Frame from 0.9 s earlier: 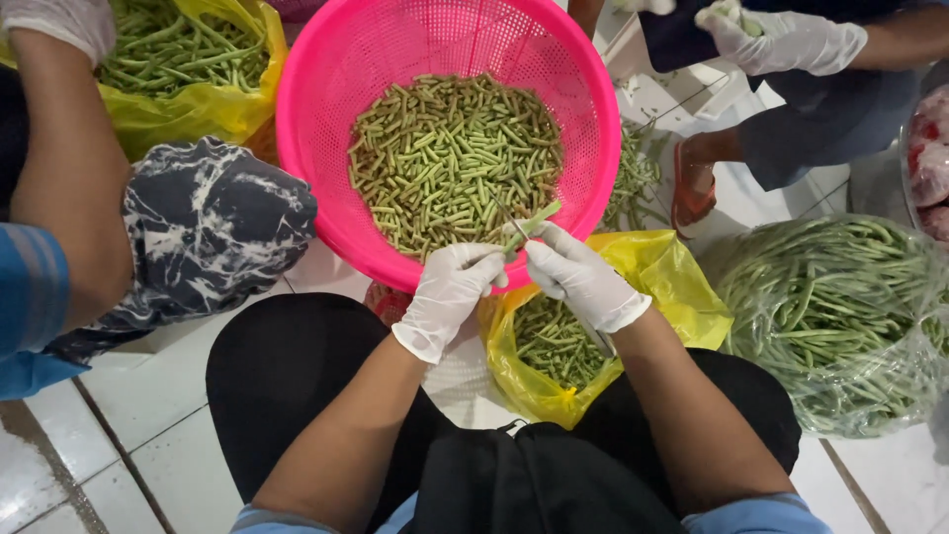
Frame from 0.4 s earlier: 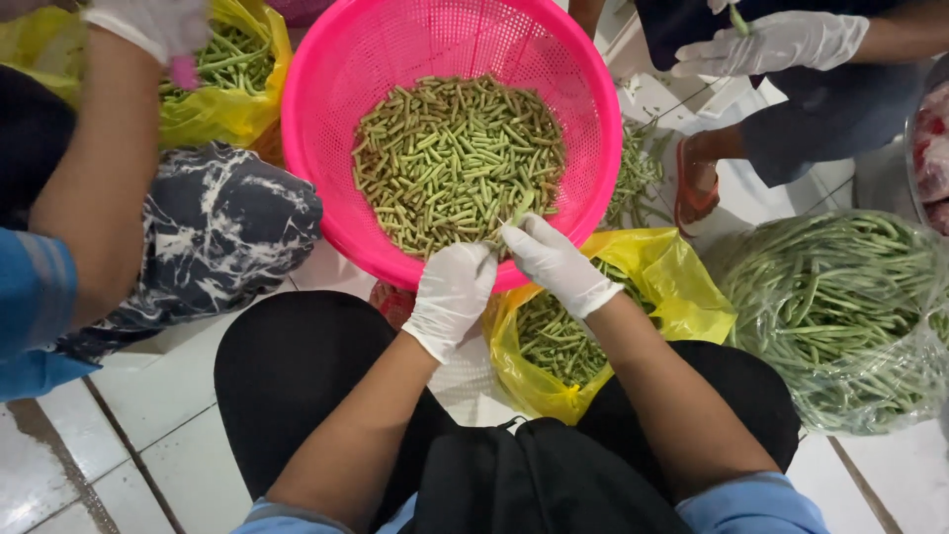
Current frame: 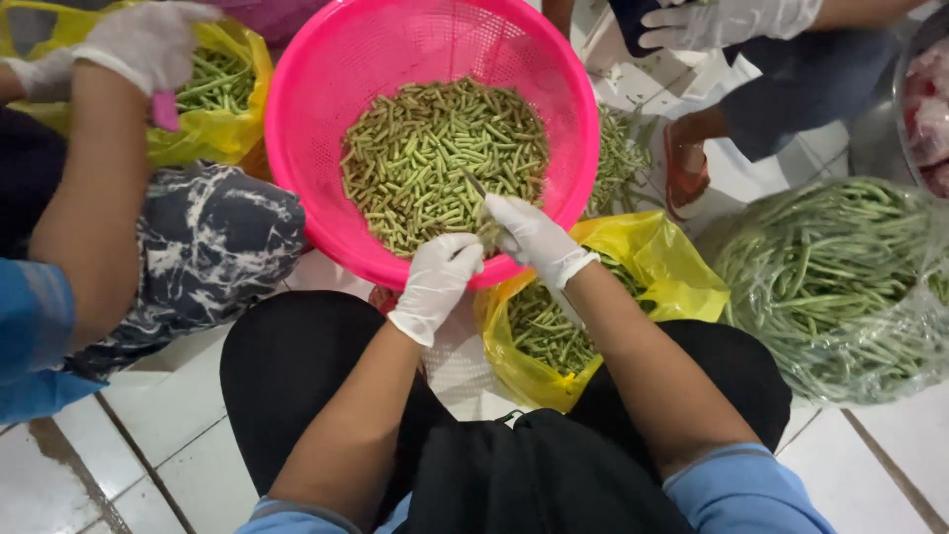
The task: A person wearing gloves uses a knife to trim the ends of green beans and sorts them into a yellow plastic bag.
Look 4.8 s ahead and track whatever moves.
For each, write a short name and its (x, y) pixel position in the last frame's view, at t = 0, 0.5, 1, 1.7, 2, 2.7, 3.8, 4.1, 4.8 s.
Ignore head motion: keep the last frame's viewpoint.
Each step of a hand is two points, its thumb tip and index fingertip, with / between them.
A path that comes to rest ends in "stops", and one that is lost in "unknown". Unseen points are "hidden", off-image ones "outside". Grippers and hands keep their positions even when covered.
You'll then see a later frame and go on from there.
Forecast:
kitchen knife: (519, 245) (559, 248) (618, 260) (625, 316) (662, 322) (771, 341) (684, 321) (685, 324) (665, 318)
small bunch of green beans: (486, 236) (514, 237) (496, 267) hidden hidden hidden hidden hidden hidden
short green bean piece: hidden hidden hidden hidden hidden hidden (666, 323) (626, 268) (643, 301)
left hand: (485, 249)/(482, 241) (496, 250)/(501, 239) (486, 270)/(497, 274) (629, 270)/(609, 284) (693, 288)/(686, 289) (687, 332)/(696, 320) (664, 319)/(673, 312) (630, 272)/(641, 260) (617, 319)/(635, 308)
right hand: (486, 196)/(488, 213) (514, 261)/(506, 219) (598, 202)/(586, 196) (625, 334)/(630, 263) (844, 348)/(836, 327) (802, 335)/(749, 310) (704, 297)/(665, 332) (704, 288)/(665, 312) (683, 309)/(669, 347)

